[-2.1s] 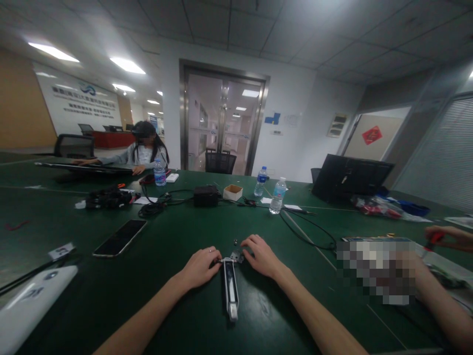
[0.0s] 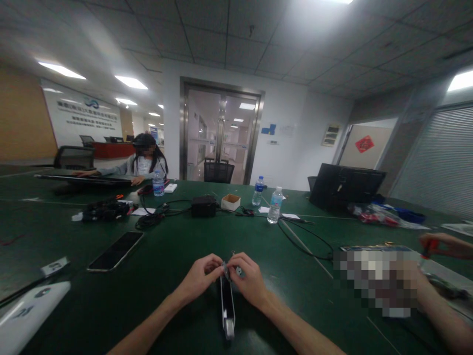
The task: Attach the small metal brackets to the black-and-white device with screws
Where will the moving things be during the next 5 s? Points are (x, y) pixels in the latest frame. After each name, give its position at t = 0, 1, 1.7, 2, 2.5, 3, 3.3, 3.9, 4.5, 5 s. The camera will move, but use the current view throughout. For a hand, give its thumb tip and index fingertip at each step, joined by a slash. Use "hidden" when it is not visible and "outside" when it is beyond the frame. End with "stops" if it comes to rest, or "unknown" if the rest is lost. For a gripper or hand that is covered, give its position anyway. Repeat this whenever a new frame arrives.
long black-and-white device: (227, 302) (225, 310) (225, 310) (225, 310) (225, 310) (219, 310) (219, 308) (223, 305) stops
small metal bracket: hidden (231, 269) (231, 268) (232, 268) (235, 267) (233, 279) stops
small metal bracket: (225, 267) (211, 275) (206, 289) (209, 290) (210, 284) (212, 279) hidden hidden hidden hidden
left hand: (225, 268)/(225, 268) (211, 266)/(212, 270) (215, 268)/(212, 270) (210, 278)/(209, 284) (210, 288)/(210, 287) (210, 282)/(209, 282) stops
right hand: (232, 267)/(227, 269) (238, 274)/(235, 277) (237, 267)/(234, 258) (233, 272)/(234, 265) (237, 273)/(237, 268) (238, 286)/(237, 281) (236, 289)/(234, 285) (237, 289)/(231, 277) stops

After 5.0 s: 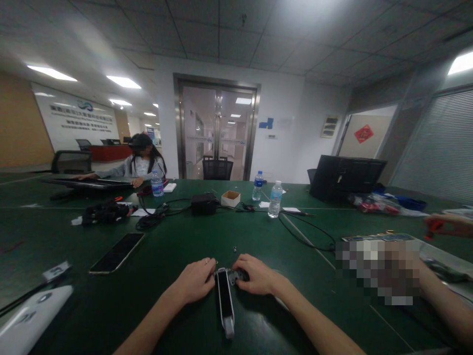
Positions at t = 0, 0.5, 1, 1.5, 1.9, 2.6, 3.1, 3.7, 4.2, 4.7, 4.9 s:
right hand: (239, 284)/(233, 275) (239, 283)/(233, 275) (248, 262)/(245, 254) (256, 260)/(253, 262) (250, 265)/(250, 266) (245, 264)/(245, 266) (241, 270)/(239, 270) stops

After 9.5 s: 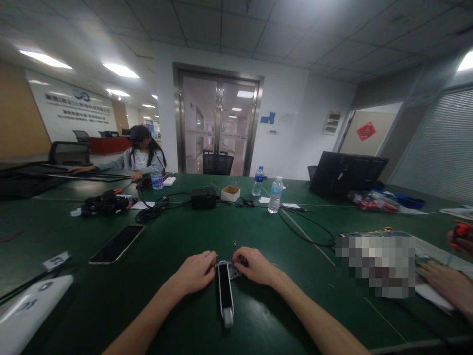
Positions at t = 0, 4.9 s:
right hand: (237, 265)/(234, 264) (415, 266)/(415, 267)

